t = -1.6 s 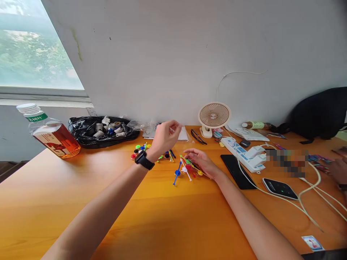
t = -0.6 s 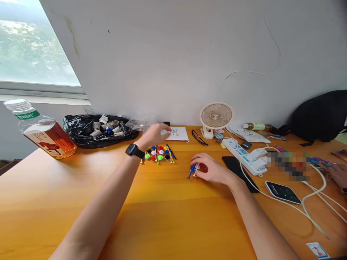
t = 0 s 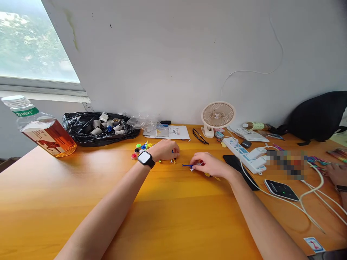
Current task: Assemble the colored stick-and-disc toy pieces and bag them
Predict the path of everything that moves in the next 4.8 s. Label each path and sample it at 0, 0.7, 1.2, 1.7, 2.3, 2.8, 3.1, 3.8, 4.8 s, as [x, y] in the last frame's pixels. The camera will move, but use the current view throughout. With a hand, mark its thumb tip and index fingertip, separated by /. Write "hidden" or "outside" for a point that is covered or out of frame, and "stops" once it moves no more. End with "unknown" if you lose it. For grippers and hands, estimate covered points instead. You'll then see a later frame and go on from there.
blue toy stick: [188, 166] [183, 136] [185, 139] [189, 144] [193, 148] stops
blue toy disc: [189, 152] [182, 134] [182, 137] [180, 146] hidden hidden hidden hidden hidden
white toy stick: [192, 169] [195, 160] [195, 160] [195, 160] [189, 139] [189, 142] [189, 151] stops
white toy disc: [198, 163] [195, 160] [195, 160] [195, 160] [187, 138] [185, 143] hidden hidden hidden
red toy stick: [204, 161] [204, 161] [204, 161] [204, 161] [204, 161] [204, 161] [204, 161] [196, 142] [192, 146]
red toy disc: [205, 164] [203, 162] [203, 162] [203, 162] [203, 162] [203, 162] [203, 162] [195, 142] [179, 149]
yellow toy stick: [215, 178] [208, 173] stops
left hand: [178, 155]/[178, 157] [185, 139]/[184, 135] [183, 143]/[184, 141] [182, 151]/[182, 148] [188, 140]/[189, 135] [186, 147]/[189, 147] [184, 150]/[185, 149] [188, 140]/[190, 138] [183, 150]/[184, 148]
right hand: [193, 167]/[192, 168] [182, 138]/[182, 136] [182, 140]/[182, 139] [191, 152]/[193, 150] [186, 140]/[188, 139] [189, 143]/[188, 144] [194, 148]/[195, 146] [192, 145]/[195, 142] [189, 142]/[189, 142]

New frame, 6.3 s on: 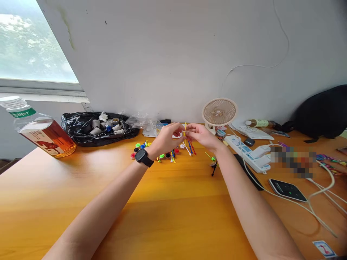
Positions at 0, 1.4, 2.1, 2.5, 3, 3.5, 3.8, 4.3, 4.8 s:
yellow toy stick: [185, 133] [194, 150] [194, 150] [194, 150] [194, 150] hidden hidden hidden hidden
yellow toy disc: [184, 134] [178, 153] [178, 156] [178, 156] [178, 156] hidden hidden hidden hidden
black toy stick: [214, 168] [214, 169] [194, 134] [185, 128] [185, 133] [195, 147] stops
black toy disc: [214, 166] [214, 166] [193, 134] [183, 130] [184, 133] [192, 157] [186, 155] [185, 152] hidden
green toy stick: [210, 157] [210, 157] [210, 157] [210, 157] [210, 157] [210, 157] [219, 161] [203, 145] [192, 133]
green toy disc: [213, 158] [213, 158] [213, 158] [213, 158] [213, 158] [213, 158] [219, 160] [201, 144] [191, 133]
left hand: [185, 138]/[185, 134] [182, 163]/[185, 156] [190, 140]/[192, 134] [185, 132]/[181, 133] [187, 137]/[186, 133] [194, 161]/[196, 158] [188, 158]/[189, 156] [188, 155]/[190, 153] [190, 139]/[192, 135]
right hand: [183, 133]/[185, 131] [220, 169]/[215, 163] [194, 132]/[193, 134] [183, 130]/[182, 128] [185, 134]/[184, 130] [195, 142]/[194, 140] [212, 159]/[217, 155] [204, 147]/[202, 144] [192, 133]/[192, 130]

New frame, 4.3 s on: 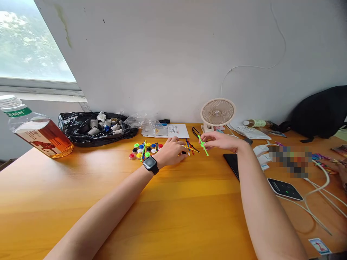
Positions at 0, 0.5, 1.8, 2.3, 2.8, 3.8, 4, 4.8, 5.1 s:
yellow toy stick: hidden hidden hidden hidden [187, 147] [190, 158] [192, 159] hidden hidden
green toy stick: [203, 144] [193, 133] [189, 146] hidden hidden hidden hidden hidden hidden
green toy disc: [202, 144] [190, 133] [194, 166] [186, 162] [183, 156] stops
left hand: [187, 155]/[189, 153] [190, 139]/[192, 135] [193, 168]/[196, 168] [190, 167]/[190, 165] [184, 158]/[186, 157] [189, 160]/[188, 156] [195, 165]/[192, 156] [193, 160]/[191, 157] [165, 126]/[168, 126]
right hand: [203, 147]/[202, 144] [191, 133]/[191, 130] [188, 144]/[189, 144] [187, 146]/[189, 142] [190, 149]/[188, 147] [187, 149]/[185, 146] [187, 145]/[183, 143] [185, 145]/[181, 144] [194, 132]/[190, 131]

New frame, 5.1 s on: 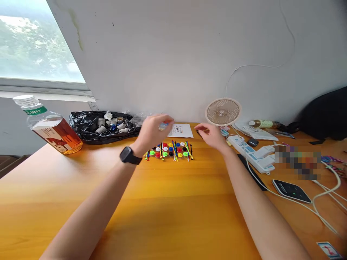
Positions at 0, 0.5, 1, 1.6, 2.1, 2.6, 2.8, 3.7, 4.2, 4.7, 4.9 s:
left hand: [171, 125]/[173, 125] [115, 157]/[119, 159] [134, 162]/[139, 151] [140, 168]/[144, 158] [140, 169]/[144, 156] [139, 166]/[140, 151] [138, 165]/[141, 155] [138, 165]/[142, 161] [136, 164]/[140, 158] [142, 170]/[146, 155] [142, 171]/[146, 155]
right hand: [199, 131]/[194, 130] [200, 157]/[200, 159] [195, 155]/[191, 155] [189, 155]/[188, 156] stops

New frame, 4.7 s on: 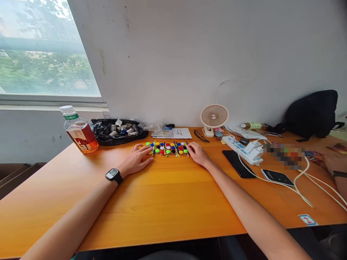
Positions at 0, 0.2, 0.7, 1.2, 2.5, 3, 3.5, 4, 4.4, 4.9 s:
white toy disc: [150, 149] [150, 150] [150, 151] [168, 170] stops
left hand: [152, 159]/[154, 148] [152, 160]/[154, 148] [153, 156]/[157, 148] [165, 165]/[169, 162] [157, 158]/[158, 152] [157, 157]/[158, 153] [157, 157]/[158, 153] [156, 158]/[157, 157] [159, 161]/[159, 159] [158, 161]/[160, 154]

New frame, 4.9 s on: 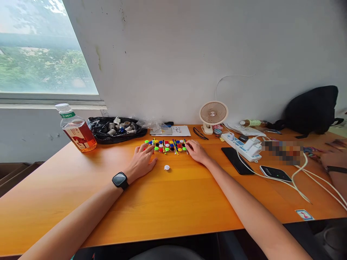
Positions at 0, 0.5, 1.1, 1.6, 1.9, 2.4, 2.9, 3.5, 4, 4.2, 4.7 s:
white toy stick: [153, 142] [155, 135] [169, 149] [165, 162] [166, 165] [166, 166] [167, 166] [166, 167] [166, 167] [168, 168] [170, 165]
left hand: [157, 158]/[158, 152] [157, 157]/[159, 141] [161, 166]/[168, 155] [163, 164]/[164, 163] [163, 167]/[165, 168] [163, 167]/[165, 169] [165, 169]/[168, 170] [160, 160]/[164, 155] [157, 155]/[159, 154] [164, 166]/[167, 162] [167, 169]/[166, 170]
right hand: [186, 145]/[185, 147] [186, 145]/[185, 147] [175, 151]/[172, 141] [169, 163]/[166, 163] [168, 167]/[167, 166] [168, 168]/[168, 168] [168, 168]/[169, 168] [175, 154]/[174, 157] [179, 150]/[180, 160] [173, 160]/[175, 162] [172, 161]/[173, 164]

